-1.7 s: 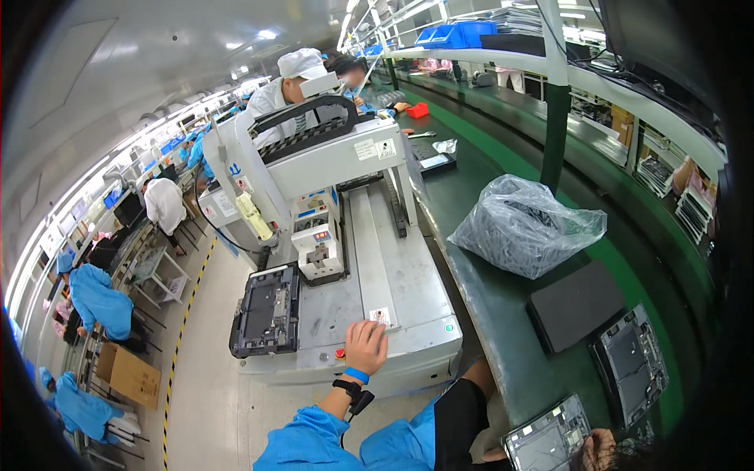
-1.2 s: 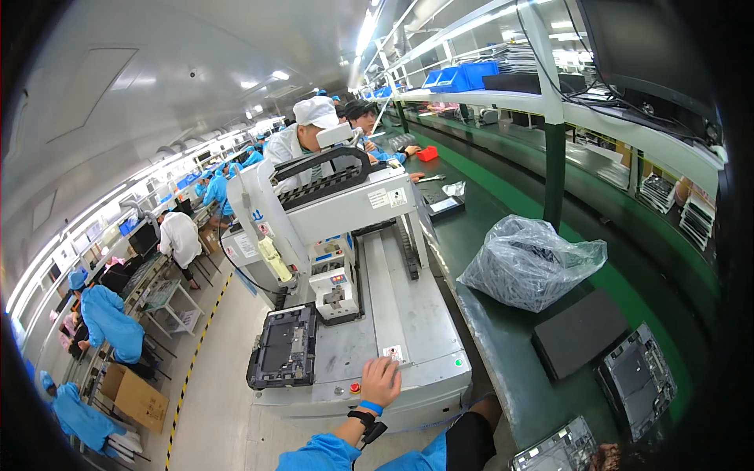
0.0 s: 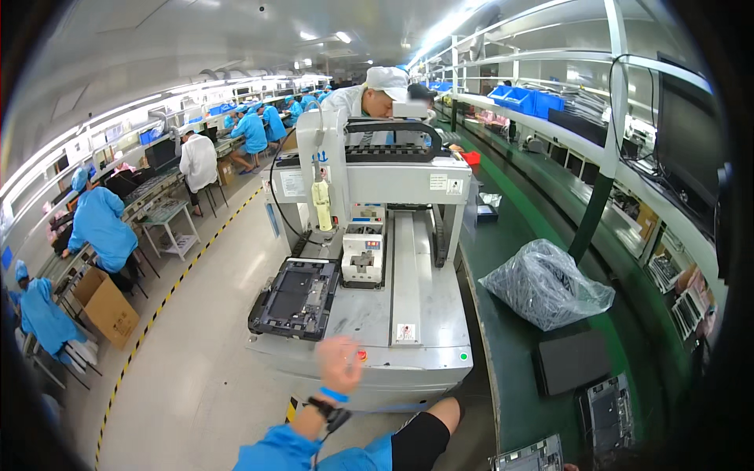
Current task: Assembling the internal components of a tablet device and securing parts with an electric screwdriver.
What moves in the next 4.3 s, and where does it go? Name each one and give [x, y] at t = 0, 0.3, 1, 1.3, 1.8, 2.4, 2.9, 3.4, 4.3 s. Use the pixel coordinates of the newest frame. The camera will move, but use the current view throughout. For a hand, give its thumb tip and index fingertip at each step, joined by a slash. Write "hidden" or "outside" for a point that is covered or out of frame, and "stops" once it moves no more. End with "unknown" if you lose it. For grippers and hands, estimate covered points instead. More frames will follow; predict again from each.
left hand: [356, 356]/[353, 343] [229, 348]/[230, 345] [240, 336]/[245, 340] [237, 332]/[245, 343] [238, 334]/[241, 343] [236, 336]/[240, 343] [235, 337]/[239, 341] [237, 334]/[241, 340] [225, 339]/[225, 338]
right hand: outside/[568, 465] [567, 465]/[572, 459] [572, 442]/[571, 435] [560, 438]/[559, 440] stops

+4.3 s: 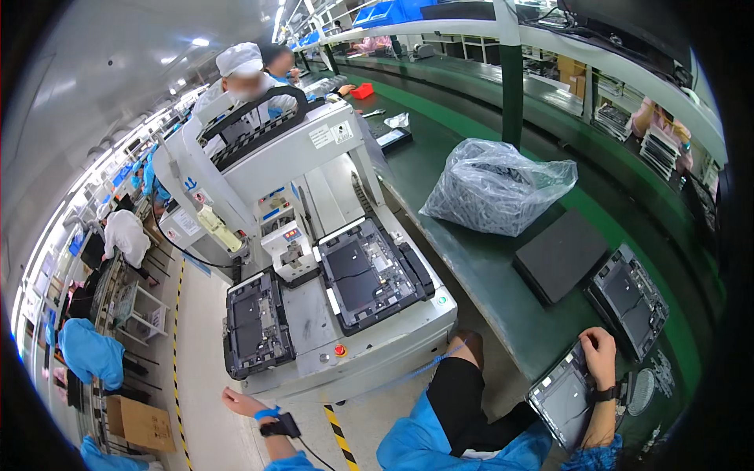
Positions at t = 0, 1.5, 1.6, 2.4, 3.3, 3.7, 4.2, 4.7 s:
open gray tablet chassis: [366, 272] [366, 272] [366, 272] [367, 277] [362, 259] [464, 353] [468, 365] [429, 255]
left hand: [227, 389]/[228, 388] [329, 264]/[327, 252] [328, 270]/[325, 258] [325, 273]/[320, 269] [332, 274]/[332, 252] [435, 397]/[436, 357] [435, 403]/[436, 364] [407, 303]/[398, 269]

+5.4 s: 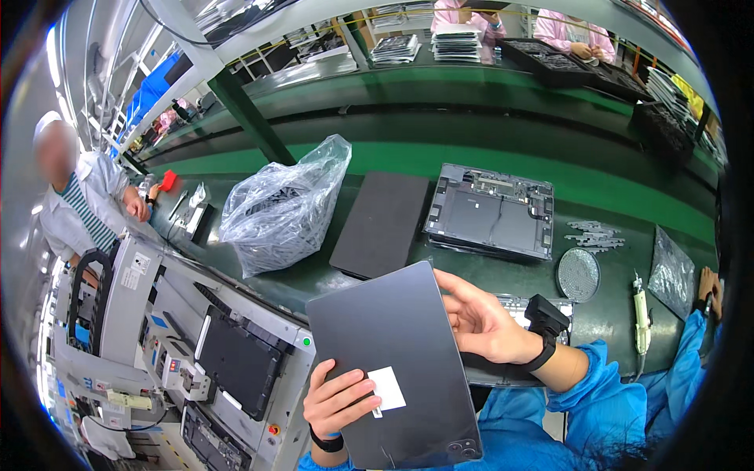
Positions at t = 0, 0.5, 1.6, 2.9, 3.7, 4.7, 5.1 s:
open gray tablet chassis: [395, 365] [368, 372] [310, 263] [363, 244] stops
open gray tablet chassis: [518, 336] [518, 336] [500, 340] [330, 343] [244, 359] [250, 356] [253, 358]
left hand: [373, 401]/[380, 397] [359, 413]/[373, 407] [300, 299]/[267, 270] [335, 401]/[307, 383] [245, 389]/[217, 385] [246, 362]/[211, 338] [250, 362]/[216, 339]
right hand: [445, 345]/[423, 270] [401, 324]/[407, 330] [511, 322]/[507, 301] [369, 328]/[348, 302] [260, 341]/[245, 328] [234, 342]/[216, 317] [234, 342]/[219, 318]

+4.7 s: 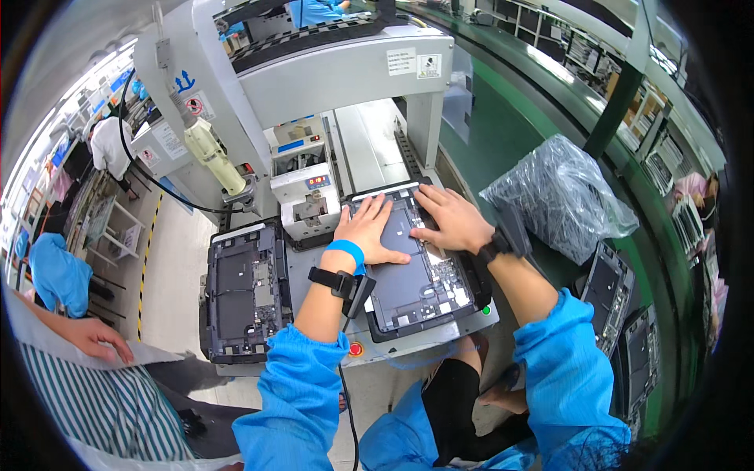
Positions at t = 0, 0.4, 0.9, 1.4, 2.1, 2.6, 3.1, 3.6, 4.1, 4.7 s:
open gray tablet chassis: [604, 297] [604, 297] [604, 297] [604, 297] [593, 302] [567, 417] [553, 437] [551, 437] [549, 446] [546, 451]
left hand: [406, 262]/[389, 201] [409, 266]/[388, 206] [393, 310]/[376, 243] [395, 240]/[372, 204] [539, 340]/[542, 332] [515, 372]/[533, 364] [557, 416]/[569, 394] [559, 386]/[570, 371] [589, 415]/[597, 409] [587, 420]/[593, 419]
right hand: [416, 234]/[421, 192] [416, 233]/[421, 196] [454, 295]/[457, 223] [414, 226]/[420, 208] [595, 354]/[596, 349] [612, 439]/[610, 432] outside unknown

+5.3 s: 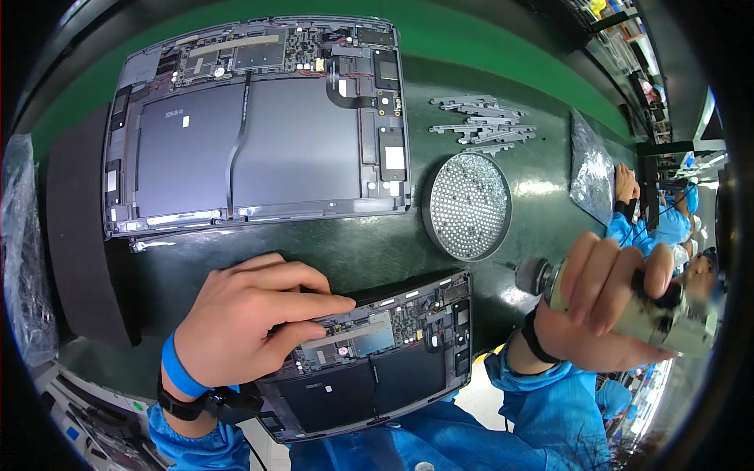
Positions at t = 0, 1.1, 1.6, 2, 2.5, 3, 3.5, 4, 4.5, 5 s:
open gray tablet chassis: [368, 357] [364, 364] [365, 364] [363, 365] [360, 365] [356, 364] [354, 366] [379, 372] [379, 372] [384, 354]
cream electric screwdriver: [624, 306] [296, 407] [325, 407] [354, 409] [391, 405] [407, 407] [440, 402] [543, 384] [622, 320] [593, 319]
left hand: [321, 336]/[346, 306] [319, 327]/[357, 303] [322, 328]/[358, 302] [324, 329]/[360, 303] [323, 329]/[358, 302] [322, 328]/[357, 301] [322, 329]/[357, 302] [357, 363]/[375, 326] [468, 295]/[464, 283] [385, 334]/[391, 289]
right hand: [678, 354]/[662, 280] [438, 411]/[437, 389] [427, 410]/[442, 384] [441, 419]/[452, 382] [417, 402]/[451, 373] [415, 408]/[445, 379] [418, 408]/[456, 377] [623, 425]/[590, 372] [663, 352]/[616, 289] [621, 364]/[563, 293]

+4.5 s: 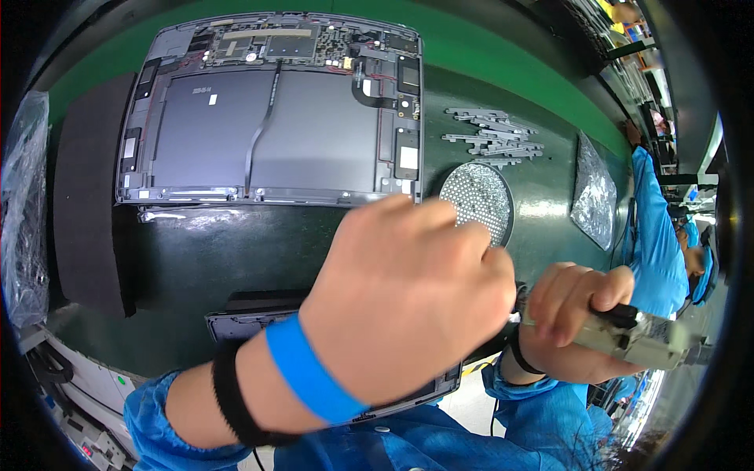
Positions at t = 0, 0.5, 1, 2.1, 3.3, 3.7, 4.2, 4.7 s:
open gray tablet chassis: [342, 359] [379, 348] [379, 351] [382, 366] outside outside outside outside
cream electric screwdriver: [613, 331] [583, 323] [575, 324] [585, 279] [594, 302] stops
left hand: [467, 295]/[464, 282] [380, 330]/[391, 286] [386, 332]/[395, 290] [248, 396]/[240, 359] outside outside outside outside
right hand: [652, 364]/[609, 299] [611, 372]/[558, 300] [509, 330]/[547, 320] [596, 276]/[575, 254] [545, 419]/[554, 404] [550, 419]/[581, 419] [536, 439]/[541, 460] [516, 447]/[523, 457]

